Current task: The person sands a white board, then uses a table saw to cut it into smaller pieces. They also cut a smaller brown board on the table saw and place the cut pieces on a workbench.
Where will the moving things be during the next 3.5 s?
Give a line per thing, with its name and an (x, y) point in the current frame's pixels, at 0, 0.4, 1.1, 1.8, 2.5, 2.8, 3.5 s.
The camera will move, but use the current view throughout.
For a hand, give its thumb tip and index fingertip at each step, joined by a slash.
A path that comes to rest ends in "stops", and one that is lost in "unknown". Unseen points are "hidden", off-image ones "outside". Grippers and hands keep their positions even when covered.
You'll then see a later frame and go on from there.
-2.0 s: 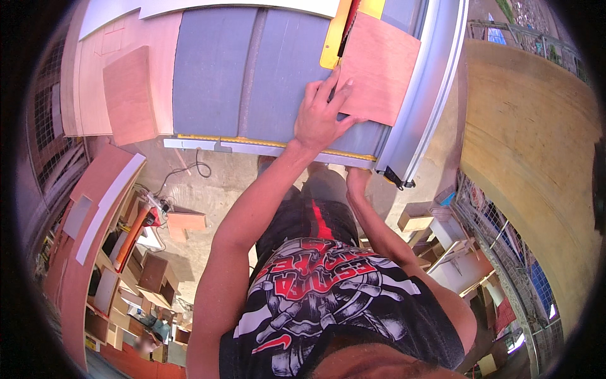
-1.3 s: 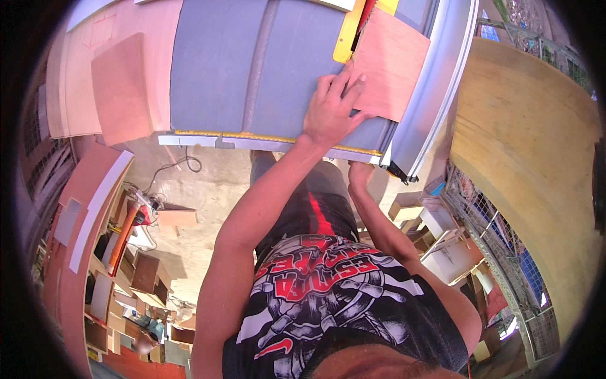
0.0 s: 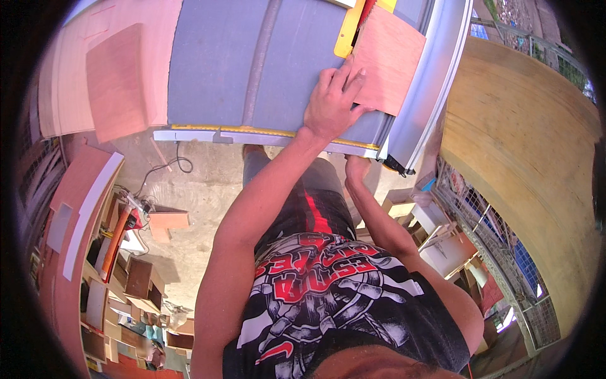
small square brown plywood board: (384, 61) (386, 62) (370, 59) (383, 62) (368, 85) stops
left hand: (368, 109)/(365, 73) (369, 111)/(363, 72) (355, 106)/(353, 69) (364, 106)/(360, 70) (351, 131)/(349, 97) stops
right hand: (351, 146)/(350, 150) (340, 149)/(345, 142) (376, 109)/(381, 100) (406, 37)/(412, 23) (371, 59)/(387, 39) (375, 57)/(389, 37) (378, 60)/(392, 40)

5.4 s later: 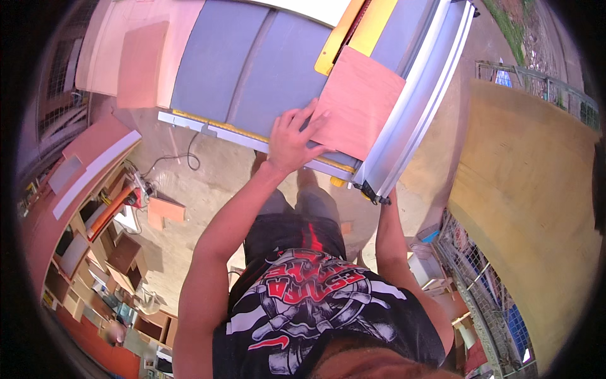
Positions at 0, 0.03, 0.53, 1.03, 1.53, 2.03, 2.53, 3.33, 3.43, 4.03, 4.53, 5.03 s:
left hand: (330, 148)/(328, 113) (330, 149)/(329, 113) (332, 151)/(333, 115) (332, 151)/(333, 115) (335, 151)/(333, 115) (335, 151)/(333, 114) (334, 151)/(334, 113) (334, 153)/(327, 111) (332, 152)/(325, 110) (330, 150)/(322, 112) (340, 148)/(329, 108) (343, 149)/(338, 109)
right hand: (388, 153)/(387, 149) (387, 157)/(387, 153) (331, 188)/(331, 183) (327, 182)/(332, 179) (328, 185)/(331, 182) (329, 187)/(333, 182) (330, 186)/(334, 185) (386, 170)/(392, 160) (384, 164)/(389, 152) (386, 131)/(389, 123) (375, 181)/(377, 174) (332, 185)/(336, 184)

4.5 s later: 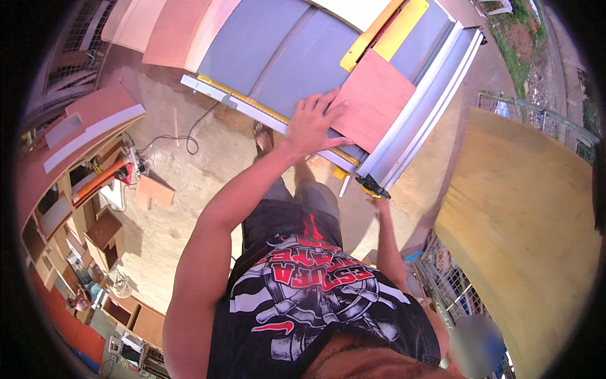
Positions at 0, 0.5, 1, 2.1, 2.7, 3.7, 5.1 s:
small square brown plywood board: (371, 101) (377, 104) (375, 96) (163, 272) (157, 301) (134, 319) (96, 299)
left hand: (351, 141)/(347, 103) (353, 143)/(355, 105) (349, 129)/(340, 102) (170, 282)/(166, 274) (165, 310)/(164, 305) (137, 323)/(136, 318) (96, 302)/(96, 299)
right hand: (370, 188)/(372, 182) (331, 182)/(334, 182) (390, 65)/(403, 64) (147, 239)/(147, 226) (152, 297)/(154, 295) (129, 318)/(129, 314) (93, 294)/(95, 294)

